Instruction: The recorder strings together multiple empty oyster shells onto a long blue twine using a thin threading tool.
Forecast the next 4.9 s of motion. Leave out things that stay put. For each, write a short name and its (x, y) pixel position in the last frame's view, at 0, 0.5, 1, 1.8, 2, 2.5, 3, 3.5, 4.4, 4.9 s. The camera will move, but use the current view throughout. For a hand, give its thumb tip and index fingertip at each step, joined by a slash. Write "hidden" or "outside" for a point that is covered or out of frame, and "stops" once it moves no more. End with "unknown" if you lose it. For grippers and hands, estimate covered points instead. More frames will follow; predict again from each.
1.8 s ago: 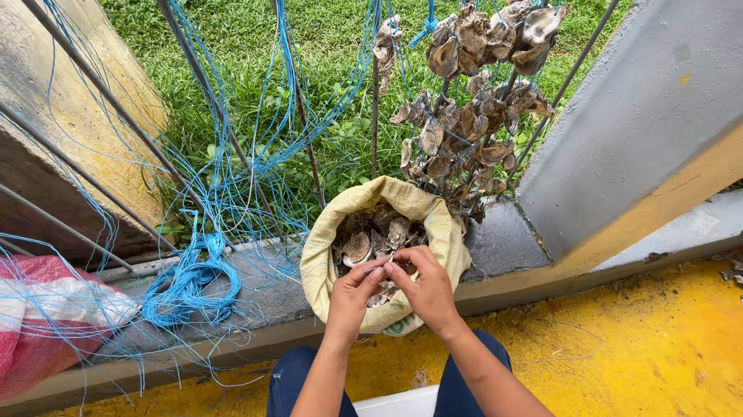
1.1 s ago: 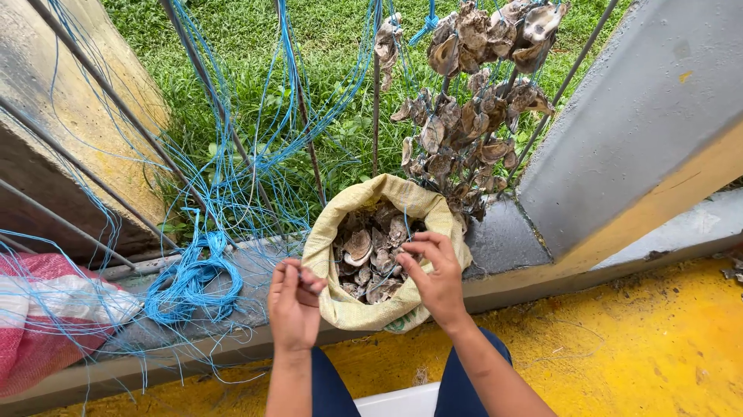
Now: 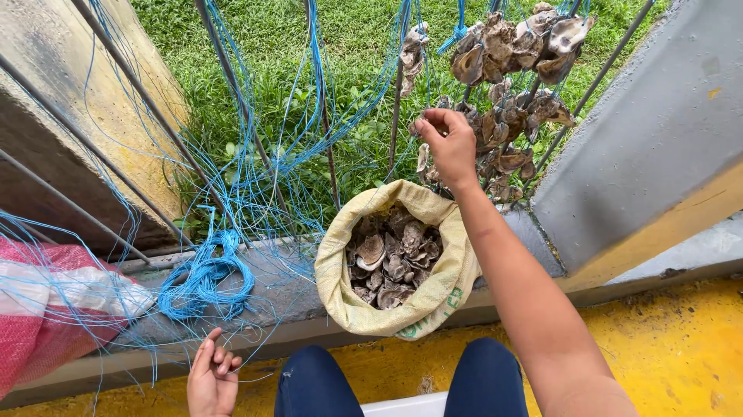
blue twine strand: (331, 226) (382, 167) (397, 165) (421, 123) (432, 110) (437, 104) (430, 101) (438, 140) (453, 177) (447, 200)
brown and white cupped oyster shell: (416, 126) (413, 134) (419, 137) (428, 133) (431, 130) (437, 121) (444, 113) (437, 127) (437, 134) (446, 138)
left hand: (207, 342)/(218, 331) (304, 258)/(291, 239) (412, 202)/(406, 189) (415, 119)/(416, 112) (433, 105)/(432, 97) (429, 110)/(430, 105) (423, 102)/(420, 104) (436, 111)/(432, 107) (433, 113)/(432, 110) (434, 120)/(437, 113)
right hand: (419, 123)/(425, 114) (415, 127)/(416, 125) (417, 128)/(418, 125) (423, 124)/(427, 125) (426, 120)/(433, 124) (441, 111)/(443, 115) (428, 110)/(442, 92) (438, 173)/(443, 164) (539, 269)/(527, 275) (502, 305)/(494, 311)

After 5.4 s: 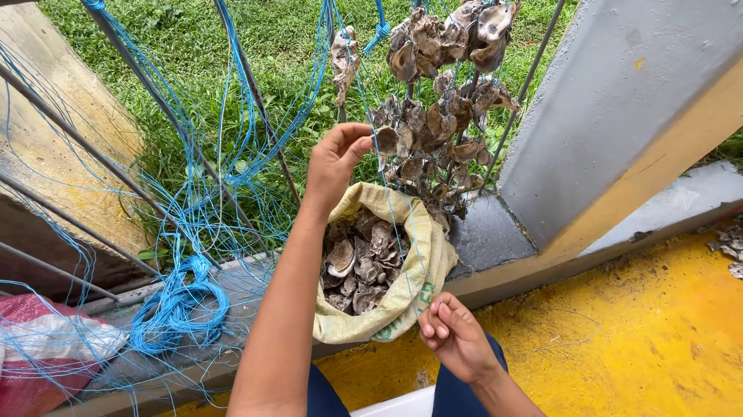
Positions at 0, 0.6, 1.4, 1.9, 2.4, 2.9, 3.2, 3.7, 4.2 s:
blue twine strand: (392, 214) (390, 223) (386, 226) (350, 224) (353, 236) (362, 248) (364, 258) (374, 266) (370, 265)
brown and white cupped oyster shell: (385, 140) (380, 160) (318, 152) stops
left hand: (370, 143)/(369, 131) (366, 139)/(372, 135) (345, 211)/(355, 210) (368, 270)/(368, 265) (354, 293)/(358, 290) (343, 271)/(336, 268) (337, 263)/(335, 263) (338, 273)/(341, 271) (342, 263)/(340, 263)
right hand: (443, 305)/(439, 311) (423, 319)/(417, 320) (405, 304)/(399, 306) (371, 251)/(363, 238) (378, 259)/(370, 251) (385, 268)/(381, 257) (381, 270)/(380, 263) stops

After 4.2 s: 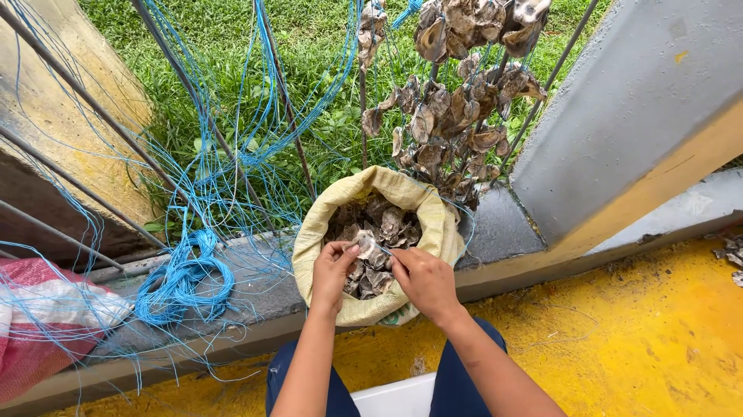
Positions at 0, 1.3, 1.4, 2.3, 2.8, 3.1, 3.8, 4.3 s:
blue twine strand: (387, 251) (373, 239) (372, 239) (375, 227) (376, 229) (366, 230) (381, 199) (385, 185)
pale mottled oyster shell: (368, 247) (381, 254) (382, 251) (381, 250) (373, 227) (363, 222) (378, 219) hidden
left hand: (355, 248)/(352, 248) (368, 257)/(365, 253) (371, 262)/(369, 257) (353, 285)/(362, 292) (382, 356)/(386, 370) (381, 365)/(385, 378) (352, 232)/(349, 219) (386, 188)/(382, 180)
right hand: (394, 259)/(393, 254) (393, 244)/(390, 248) (394, 236)/(391, 244) (390, 242)/(390, 233) (379, 220)/(379, 216) (369, 211)/(369, 195) (381, 205)/(382, 204) (381, 202)/(391, 207)

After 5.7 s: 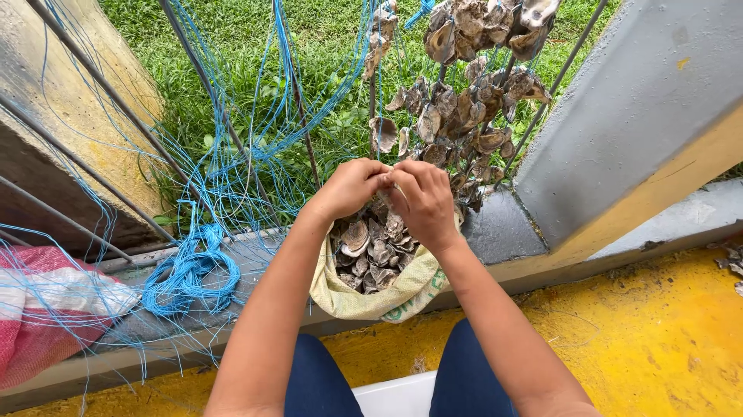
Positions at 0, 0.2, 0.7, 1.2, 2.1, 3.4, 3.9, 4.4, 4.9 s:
blue twine strand: (392, 182) (390, 179) (414, 196) (416, 226) (406, 232) (396, 236) (395, 240) (383, 221) (397, 206)
pale mottled oyster shell: (382, 204) (387, 207) (396, 211) (385, 206) (406, 223) (401, 228) (395, 227) (388, 178) (388, 178)
left hand: (391, 178)/(392, 176) (392, 183)/(396, 175) (388, 186)/(388, 178) (391, 193)/(394, 185) (397, 205)/(397, 197) (395, 212)/(385, 199) (384, 218)/(369, 195) (388, 255)/(386, 249) (380, 226)/(369, 213)
right hand: (390, 188)/(392, 174) (393, 192)/(395, 186) (457, 206)/(455, 202) (466, 253)/(454, 257) (425, 305)/(412, 310) (412, 307)/(400, 311) (406, 297)/(395, 301) (397, 253)/(392, 236) (418, 217)/(416, 215)

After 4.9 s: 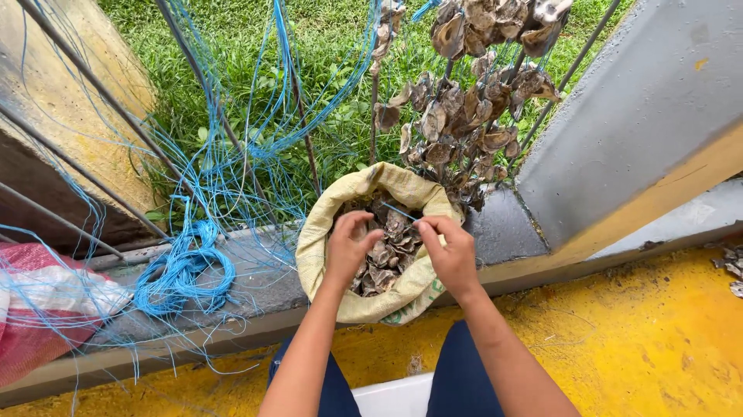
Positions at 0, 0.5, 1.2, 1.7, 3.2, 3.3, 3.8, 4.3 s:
blue twine strand: (401, 213) (412, 228) (403, 234) (398, 239) (396, 253) (396, 252) (393, 253) (391, 258)
small gray oyster shell: hidden hidden hidden (355, 237) (371, 245) (371, 246) (374, 249) (394, 266)
left hand: (382, 232)/(371, 218) (373, 230)/(376, 226) (381, 241)/(377, 227) (382, 269)/(379, 248) (352, 244)/(356, 234) (352, 244)/(356, 234) (356, 247)/(360, 237) (378, 268)/(374, 264)
right hand: (422, 225)/(420, 222) (430, 238)/(430, 234) (423, 245)/(422, 243) (418, 251)/(418, 248) (408, 266)/(410, 263) (408, 266)/(409, 263) (405, 266)/(407, 264) (402, 253)/(401, 260)

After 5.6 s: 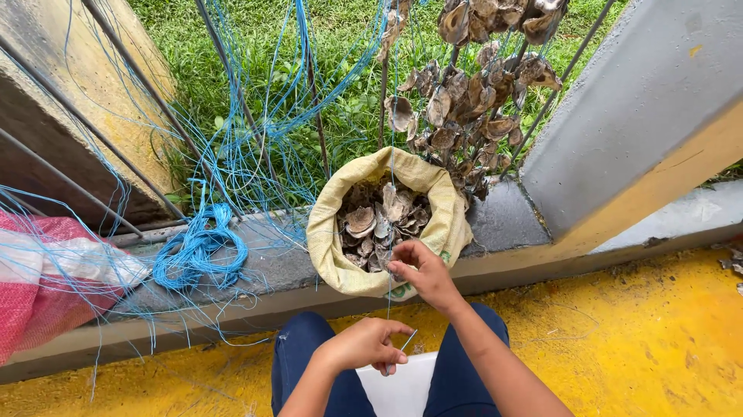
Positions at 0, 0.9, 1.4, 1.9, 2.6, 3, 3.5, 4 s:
blue twine strand: (391, 243) (399, 230) (397, 223) (399, 226) (398, 230) (402, 230) (409, 237) (412, 247)
small gray oyster shell: (396, 268) (400, 269) (402, 260) (404, 250) (406, 270) (407, 267) (406, 271) (402, 279)
left hand: (404, 360)/(412, 334) (397, 258)/(397, 249) (402, 246)/(404, 238) (400, 243)/(399, 241) (394, 254)/(399, 245) (398, 259)/(407, 249) (404, 268)/(407, 258) (406, 276)/(408, 268)
right hand: (392, 265)/(393, 254) (399, 264)/(401, 262) (408, 255)/(409, 248) (407, 244)/(412, 233) (439, 244)/(436, 241) (457, 251)/(442, 255) (444, 290)/(431, 295) (439, 309)/(426, 316)

